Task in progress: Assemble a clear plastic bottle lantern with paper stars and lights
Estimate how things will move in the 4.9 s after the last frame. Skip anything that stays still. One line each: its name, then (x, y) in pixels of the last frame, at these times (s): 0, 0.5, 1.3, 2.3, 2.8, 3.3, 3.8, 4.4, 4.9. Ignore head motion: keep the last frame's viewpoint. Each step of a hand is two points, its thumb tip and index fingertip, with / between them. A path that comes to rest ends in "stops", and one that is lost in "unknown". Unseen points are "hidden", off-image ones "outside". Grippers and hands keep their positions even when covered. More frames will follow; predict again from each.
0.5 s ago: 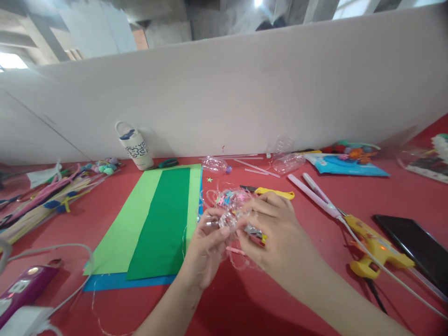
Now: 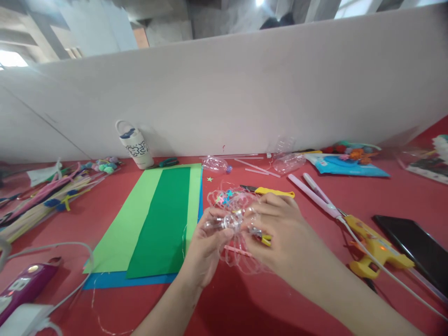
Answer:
clear plastic bottle top cut into curled strips: (231, 223) (230, 224) (230, 225) (229, 223) (228, 219) (226, 220) (226, 219) (225, 216) (223, 215)
left hand: (234, 230)/(226, 219) (233, 229)/(226, 218) (233, 229)/(226, 219) (224, 225)/(223, 215) (224, 223)/(217, 209) (226, 225)/(220, 209) (226, 224)/(220, 211) stops
right hand: (247, 225)/(246, 239) (246, 226)/(246, 239) (245, 225)/(240, 235) (265, 223)/(260, 225) (264, 226)/(258, 236) (246, 227)/(244, 237) (248, 226)/(242, 236) (264, 230)/(253, 242) (238, 222)/(233, 227)

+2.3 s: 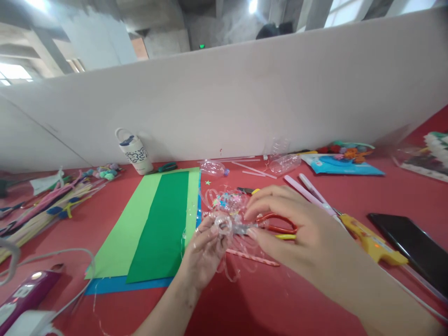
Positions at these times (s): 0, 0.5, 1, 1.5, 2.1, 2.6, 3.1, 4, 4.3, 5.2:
right hand: (257, 224)/(252, 226) (255, 227)/(249, 236) (240, 229)/(238, 238) (242, 227)/(236, 237) (255, 231)/(244, 243) (232, 224)/(228, 228) (231, 222)/(231, 233) (250, 221)/(247, 232) (246, 221)/(241, 229) (240, 222)/(233, 222)

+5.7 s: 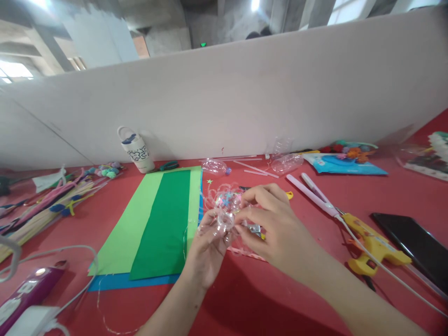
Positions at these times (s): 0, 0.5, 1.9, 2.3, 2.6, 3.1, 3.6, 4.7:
right hand: (242, 221)/(238, 229) (240, 225)/(245, 240) (237, 222)/(236, 232) (247, 219)/(243, 224) (267, 207)/(258, 210) (245, 221)/(239, 227) (239, 224)/(238, 232) (261, 216)/(253, 220)

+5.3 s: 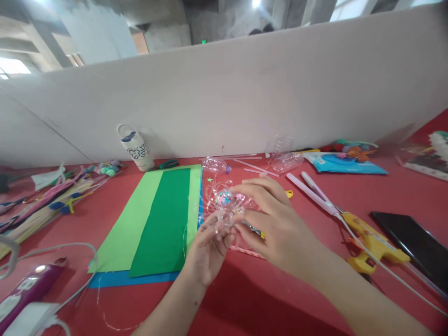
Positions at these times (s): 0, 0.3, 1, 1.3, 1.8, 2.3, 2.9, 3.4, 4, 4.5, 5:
right hand: (241, 219)/(238, 226) (242, 221)/(238, 226) (243, 220)/(242, 232) (244, 224)/(244, 237) (240, 222)/(237, 230) (238, 219)/(235, 228) (238, 221)/(241, 234) (246, 223)/(242, 226) (264, 217)/(253, 224) (264, 217)/(251, 225) (268, 210)/(256, 216)

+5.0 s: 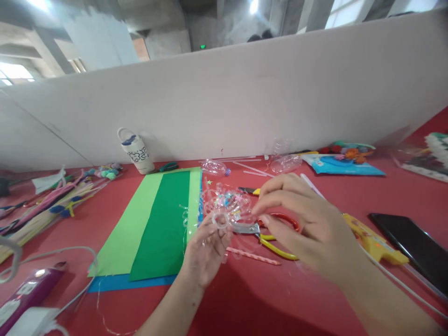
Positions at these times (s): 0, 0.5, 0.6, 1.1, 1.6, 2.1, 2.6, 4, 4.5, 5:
left hand: (219, 225)/(217, 214) (219, 225)/(219, 210) (219, 226)/(219, 211) (214, 220)/(217, 220) (219, 221)/(223, 221) (221, 225)/(225, 218) (221, 225)/(224, 217) (217, 228)/(217, 217) (217, 224)/(216, 220) (216, 219)/(220, 219)
right hand: (266, 212)/(254, 219) (243, 226)/(233, 229) (242, 226)/(232, 230) (249, 224)/(238, 229) (240, 222)/(237, 231) (238, 225)/(237, 236) (237, 224)/(235, 234) (255, 230)/(238, 232) (277, 210)/(260, 222) (261, 219)/(247, 223)

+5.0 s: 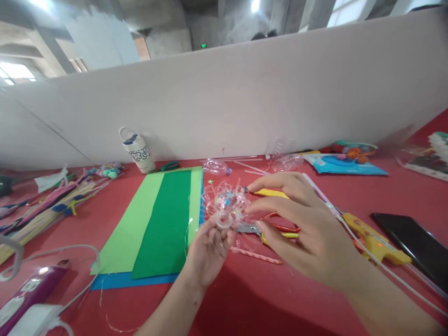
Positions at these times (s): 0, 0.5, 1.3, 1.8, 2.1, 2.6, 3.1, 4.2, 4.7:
clear plastic bottle top cut into curled strips: (223, 217) (224, 217) (224, 218) (224, 217) (225, 219) (227, 221) stops
left hand: (218, 218)/(221, 218) (220, 219)/(221, 217) (219, 218)/(224, 221) (224, 228)/(221, 218) (222, 221)/(225, 221) (224, 220)/(230, 218) (225, 220)/(230, 220) (225, 228)/(222, 219) (223, 226)/(223, 220)
right hand: (264, 218)/(250, 221) (251, 225)/(243, 227) (265, 230)/(240, 229) (244, 223)/(236, 225) (243, 225)/(237, 230) (246, 222)/(240, 229) (245, 224)/(242, 233) (249, 228)/(246, 239) (243, 222)/(240, 233)

